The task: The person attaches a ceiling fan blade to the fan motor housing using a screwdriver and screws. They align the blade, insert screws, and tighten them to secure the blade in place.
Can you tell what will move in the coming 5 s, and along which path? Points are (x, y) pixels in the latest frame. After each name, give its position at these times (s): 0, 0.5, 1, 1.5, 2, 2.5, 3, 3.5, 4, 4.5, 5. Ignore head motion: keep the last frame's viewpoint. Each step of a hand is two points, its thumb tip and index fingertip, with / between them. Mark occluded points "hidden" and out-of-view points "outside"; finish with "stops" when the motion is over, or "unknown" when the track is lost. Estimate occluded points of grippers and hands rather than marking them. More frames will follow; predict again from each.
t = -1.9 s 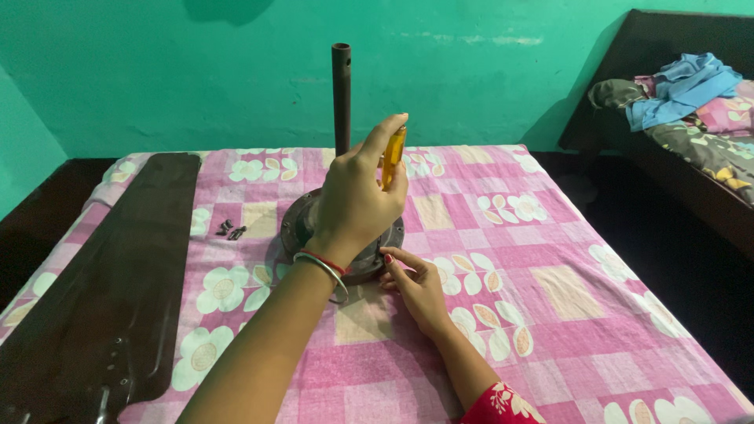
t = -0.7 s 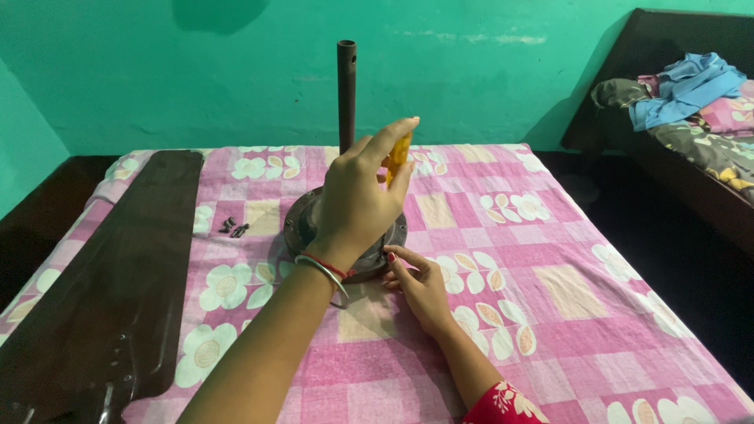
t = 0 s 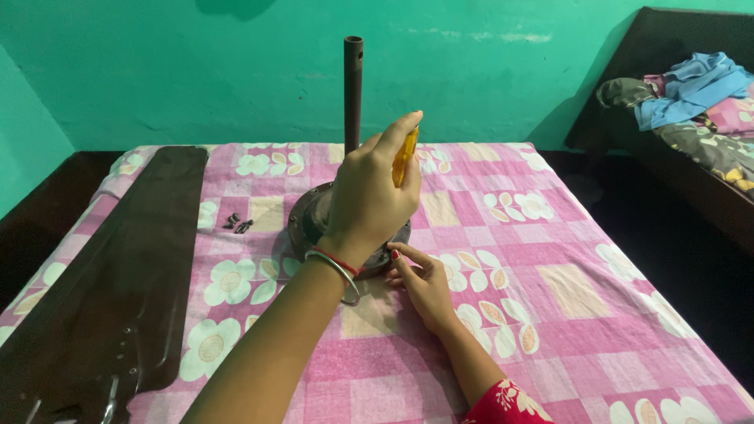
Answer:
left hand: (419, 152)/(420, 107) (419, 163)/(417, 116) (420, 164)/(415, 105) (419, 164)/(419, 106) (416, 169)/(417, 122) (427, 169)/(415, 108) (419, 165)/(417, 107) (422, 172)/(418, 116) (413, 167)/(408, 109) (406, 170)/(395, 111) (418, 177)/(405, 117)

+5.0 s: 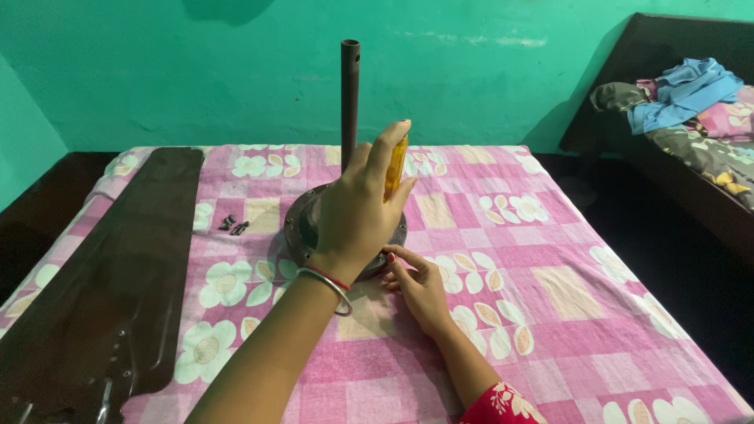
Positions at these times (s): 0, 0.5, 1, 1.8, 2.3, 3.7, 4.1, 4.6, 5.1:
left hand: (413, 182)/(401, 124) (397, 178)/(385, 116) (407, 181)/(405, 116) (408, 173)/(398, 119) (406, 165)/(403, 120) (415, 178)/(408, 121) (412, 177)/(406, 120) (408, 178)/(401, 117) (405, 176)/(386, 113)

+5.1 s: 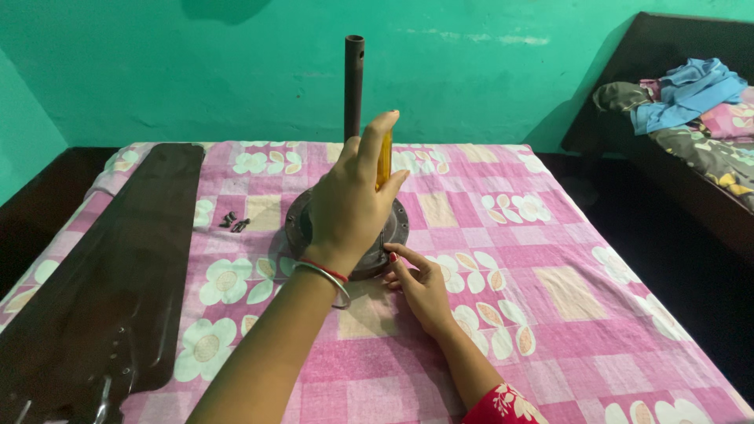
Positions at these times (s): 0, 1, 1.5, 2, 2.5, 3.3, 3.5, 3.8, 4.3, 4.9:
yellow-handled screwdriver: (384, 166) (389, 168) (398, 169) (399, 167) (330, 175) (234, 227) (231, 258) (228, 259) stops
small dark screw: (385, 251) (386, 251) (385, 251) (385, 251) (385, 251) (319, 228) (273, 222) (243, 217) (233, 215) hidden
left hand: (407, 173)/(389, 110) (406, 157)/(405, 111) (415, 171)/(405, 117) (417, 175)/(407, 119) (357, 169)/(321, 122) (241, 204)/(207, 187) (233, 231)/(206, 218) (228, 235)/(199, 221) (222, 240)/(198, 224) (222, 235)/(195, 221)
right hand: (394, 262)/(385, 247) (394, 262)/(387, 247) (394, 262)/(388, 246) (383, 269)/(388, 248) (387, 261)/(388, 247) (325, 233)/(323, 224) (277, 229)/(276, 217) (246, 221)/(248, 215) (235, 213)/(234, 213) (226, 216)/(227, 208)

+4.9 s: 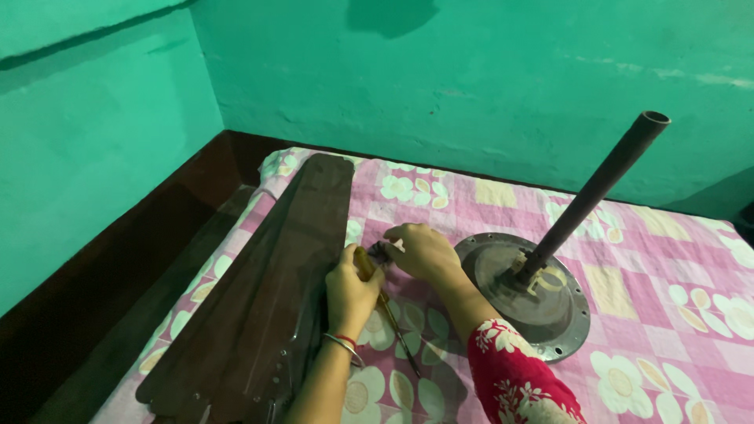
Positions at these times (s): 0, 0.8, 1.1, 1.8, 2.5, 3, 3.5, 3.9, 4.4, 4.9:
yellow-handled screwdriver: (379, 294) (409, 307) (416, 321) (431, 326) (432, 332) (437, 336) (435, 348) (424, 331) (438, 332) (438, 349)
left hand: (382, 267)/(360, 246) (421, 273)/(415, 248) (438, 282)/(439, 285) (456, 289)/(447, 299) (454, 286)/(443, 305) (459, 285)/(452, 304) (454, 292)/(450, 315) (446, 274)/(436, 301) (456, 278)/(448, 305) (456, 294)/(450, 320)
right hand: (388, 248)/(388, 239) (484, 340)/(478, 328) (588, 325)/(589, 313) (591, 297)/(569, 313) (592, 316)/(574, 318) (591, 321)/(574, 325) (588, 315)/(566, 321) (574, 329)/(557, 336) (580, 330)/(564, 338) (586, 323)/(564, 328)

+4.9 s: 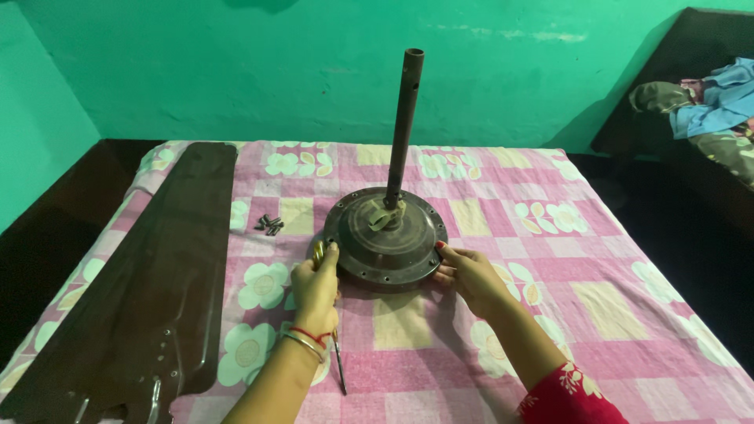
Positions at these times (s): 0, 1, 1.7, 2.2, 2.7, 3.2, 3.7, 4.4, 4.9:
yellow-handled screwdriver: (326, 297) (324, 287) (367, 192) (391, 196) (413, 205) (409, 205) (417, 204) (417, 191) (422, 191)
small dark screw: (439, 238) (401, 280) (402, 277) (402, 277) hidden hidden hidden hidden hidden
left hand: (335, 244)/(334, 269) (328, 238)/(326, 258) (378, 190)/(365, 163) (407, 198)/(397, 150) (423, 225)/(418, 163) (424, 224)/(414, 161) (431, 221)/(427, 154) (425, 206)/(424, 140) (432, 206)/(430, 142)
right hand: (443, 243)/(431, 252) (436, 269)/(429, 278) (411, 288)/(406, 273) (410, 288)/(403, 274) (409, 287)/(405, 268) (407, 291)/(402, 270) (406, 291)/(404, 272) (434, 256)/(450, 235) (428, 262)/(443, 238)

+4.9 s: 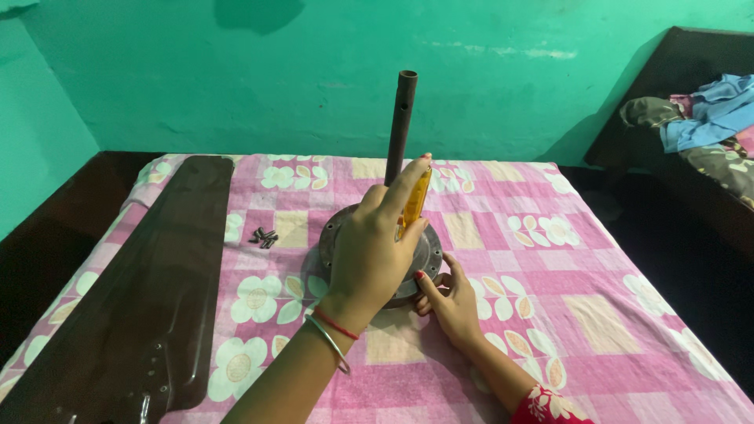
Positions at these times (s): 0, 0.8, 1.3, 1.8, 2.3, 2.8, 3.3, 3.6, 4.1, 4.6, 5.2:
yellow-handled screwdriver: (412, 207) (411, 214) (420, 212) (415, 209) (412, 207) (410, 208) (414, 210) (412, 211) (423, 213) (430, 207) (412, 205)
left hand: (423, 222)/(420, 160) (431, 213)/(421, 161) (433, 213)/(437, 160) (433, 213)/(427, 159) (434, 205)/(427, 162) (427, 206)/(425, 154) (430, 211)/(427, 158) (429, 216)/(425, 157) (437, 215)/(435, 162) (435, 215)/(436, 158) (429, 201)/(422, 150)

